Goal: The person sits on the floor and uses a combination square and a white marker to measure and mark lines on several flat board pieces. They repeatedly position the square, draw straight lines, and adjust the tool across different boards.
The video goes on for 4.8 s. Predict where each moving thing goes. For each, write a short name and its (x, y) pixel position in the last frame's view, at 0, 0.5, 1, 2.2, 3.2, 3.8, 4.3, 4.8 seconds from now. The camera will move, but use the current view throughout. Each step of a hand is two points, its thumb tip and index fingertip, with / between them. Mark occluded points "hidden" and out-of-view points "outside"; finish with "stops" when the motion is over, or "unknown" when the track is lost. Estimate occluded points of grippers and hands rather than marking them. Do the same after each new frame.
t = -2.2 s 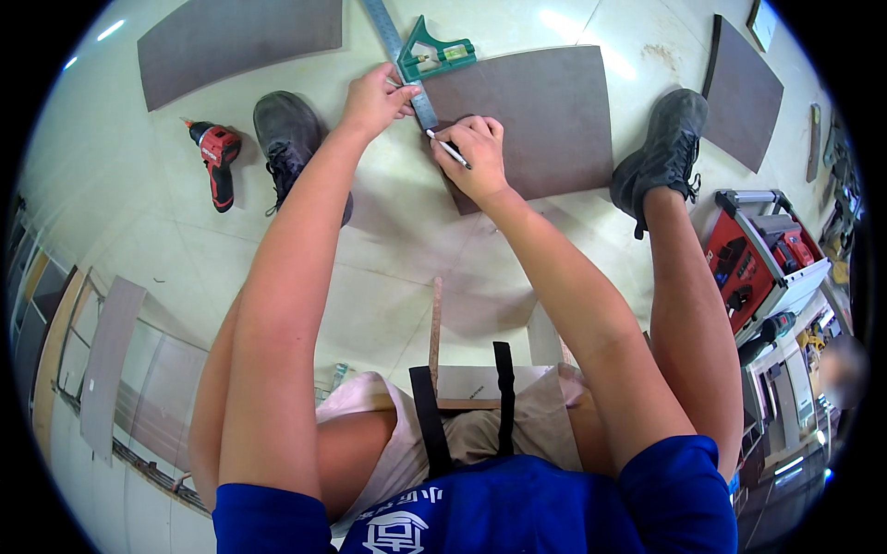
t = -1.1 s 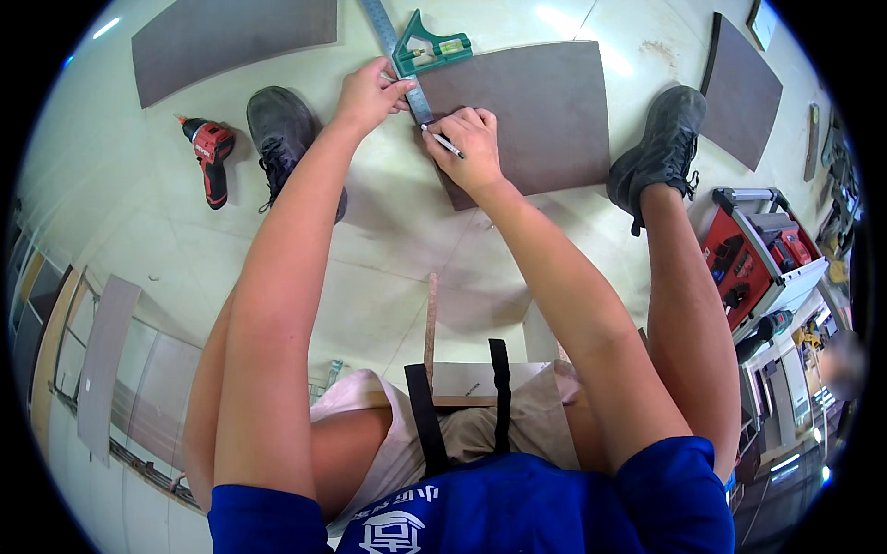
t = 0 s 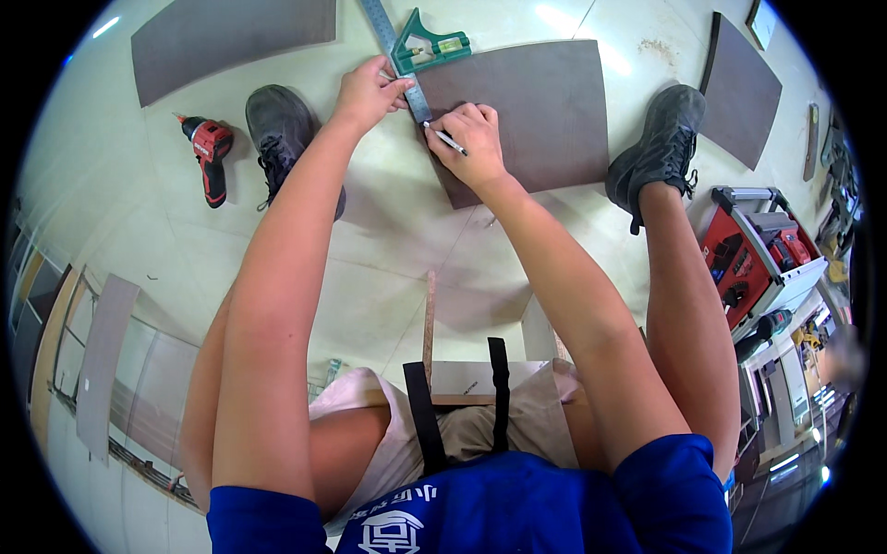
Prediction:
combination square with green head: (399, 50) (404, 49) (403, 50) (405, 47) (377, 95) (386, 12) (399, 83) (489, 115)
white marker pen: (446, 138) (454, 138) (462, 133) (503, 110) (539, 35) (539, 45) (531, 53) (525, 34)
wide dark brown board: (518, 119) (518, 119) (518, 119) (518, 117) (551, 58) stops
left hand: (413, 82)/(396, 80) (417, 81)/(400, 81) (416, 82)/(399, 80) (416, 81)/(398, 77) (412, 112)/(403, 110) (410, 43)/(402, 43) (440, 77)/(436, 73) (444, 129)/(421, 119)
right hand: (432, 132)/(439, 133) (435, 131)/(442, 130) (447, 124)/(452, 124) (486, 111)/(480, 92) (520, 32)/(522, 18) (527, 45)/(524, 27) (491, 37)/(482, 48) (498, 43)/(492, 38)

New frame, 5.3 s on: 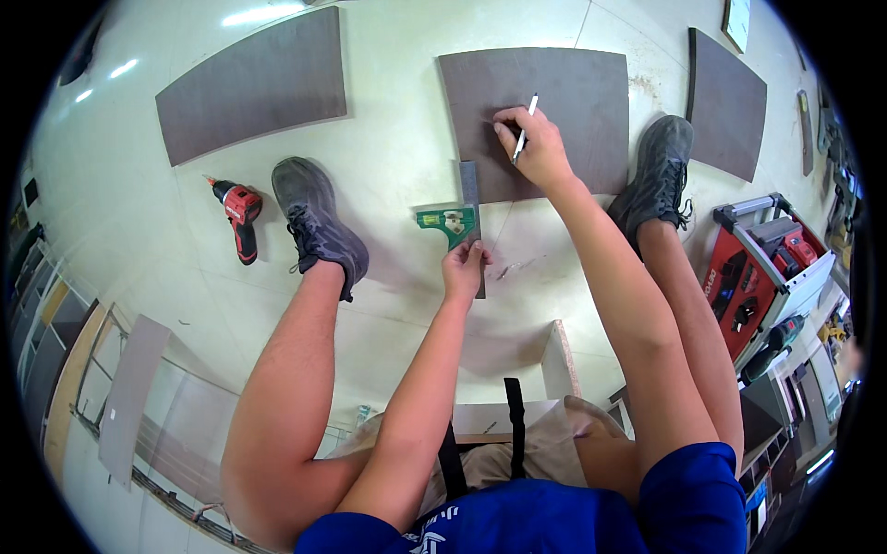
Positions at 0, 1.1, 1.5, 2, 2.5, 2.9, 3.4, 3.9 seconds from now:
white marker pen: (525, 129) (521, 130) (521, 132) (521, 132) (519, 159) (490, 171) (487, 163) (489, 159)
right hand: (499, 126)/(503, 117) (501, 131)/(501, 120) (502, 132)/(501, 121) (501, 133)/(500, 122) (492, 145)/(491, 137) (475, 168)/(486, 165) stops

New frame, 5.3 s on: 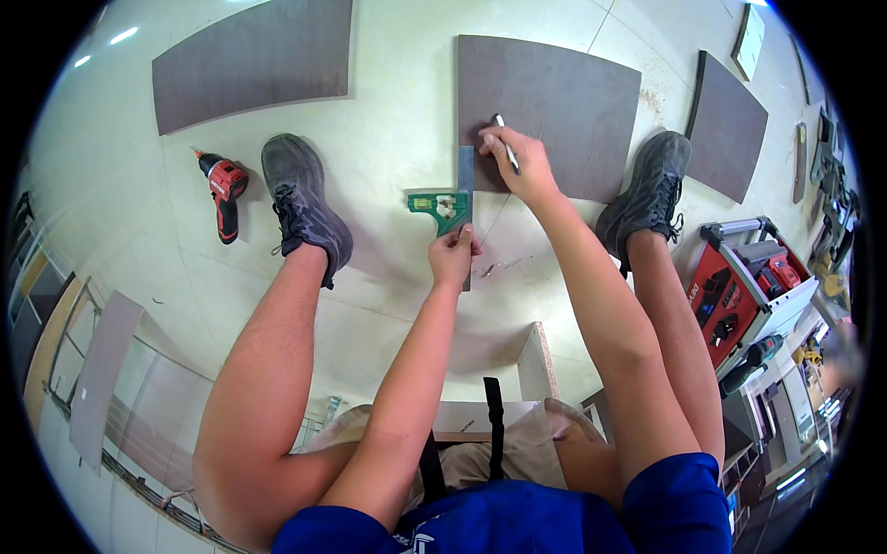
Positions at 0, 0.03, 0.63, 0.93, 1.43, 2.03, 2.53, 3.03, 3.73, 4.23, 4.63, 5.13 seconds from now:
white marker pen: (507, 144) (508, 147) (490, 140) (494, 138) (489, 137) (490, 138) (499, 139) (495, 151) (486, 130) (483, 129) (488, 127) (492, 128)
left hand: (469, 224)/(474, 241) (469, 224)/(475, 241) (465, 221)/(467, 236) (446, 227)/(424, 224) (457, 188)/(451, 144) (450, 190)/(460, 153) stops
right hand: (480, 143)/(482, 136) (481, 148)/(484, 137) (472, 159)/(480, 139) (476, 158)/(488, 145) (472, 158)/(484, 144) (475, 159)/(483, 143) (479, 160)/(481, 132) (483, 145)/(485, 141) (472, 131)/(477, 132) stops

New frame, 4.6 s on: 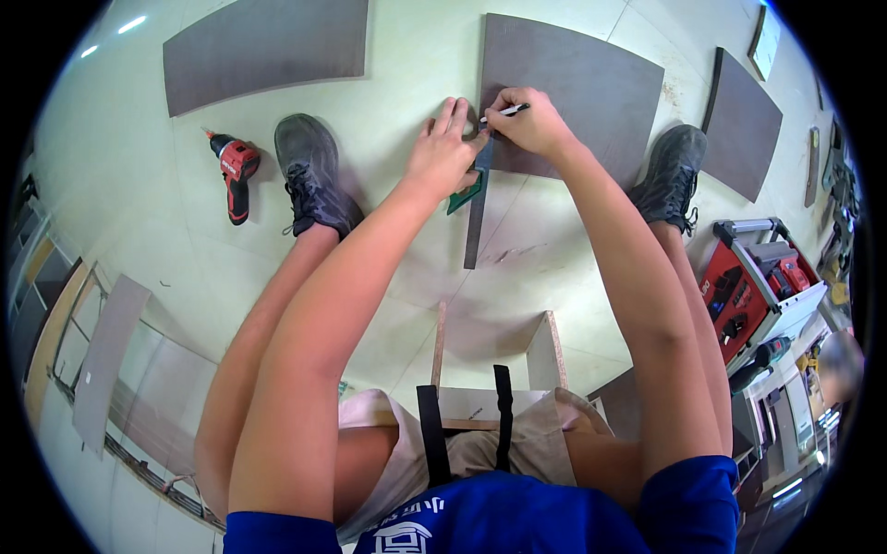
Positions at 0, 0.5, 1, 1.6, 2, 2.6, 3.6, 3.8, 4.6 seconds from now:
combination square with green head: (474, 195) (474, 195) (478, 193) (441, 219) (452, 225) (452, 225) (426, 212) (430, 206) (472, 14)
white marker pen: (506, 112) (510, 113) (606, 123) (683, 252) (706, 211) (643, 150) stops
left hand: (470, 174)/(484, 134) (468, 176)/(482, 135) (467, 175)/(478, 133) (411, 204)/(414, 194) (427, 112)/(421, 99) (457, 135)/(441, 113) (437, 242)/(425, 244) (437, 240)/(426, 246) (409, 50)/(429, 66)
right hand: (492, 115)/(498, 117) (494, 113)/(502, 118) (591, 116)/(589, 113) (681, 231)/(675, 220) (696, 197)/(696, 181) (634, 164)/(645, 126) stops

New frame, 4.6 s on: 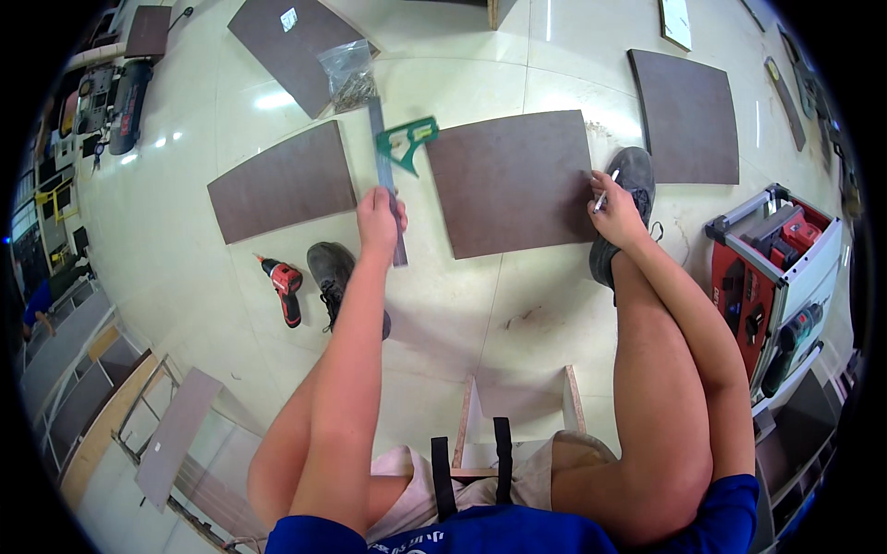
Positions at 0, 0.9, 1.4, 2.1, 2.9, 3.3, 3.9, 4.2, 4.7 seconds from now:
combination square with green head: (388, 159) (414, 211) (392, 198) (372, 162) (372, 152) stops
white marker pen: (606, 191) (606, 191) (609, 191) (611, 195) (609, 197) (607, 198) (607, 199) (604, 202) (470, 141)
left hand: (377, 184)/(397, 191) (424, 241)/(410, 256) (395, 229)/(391, 239) (352, 176)/(342, 185) (352, 164)/(340, 171) stops
right hand: (593, 202)/(594, 172) (593, 202)/(592, 175) (596, 202)/(594, 176) (598, 205)/(593, 181) (597, 208)/(591, 183) (596, 209)/(591, 185) (595, 210)/(590, 185) (583, 204)/(581, 188) (455, 144)/(457, 139)

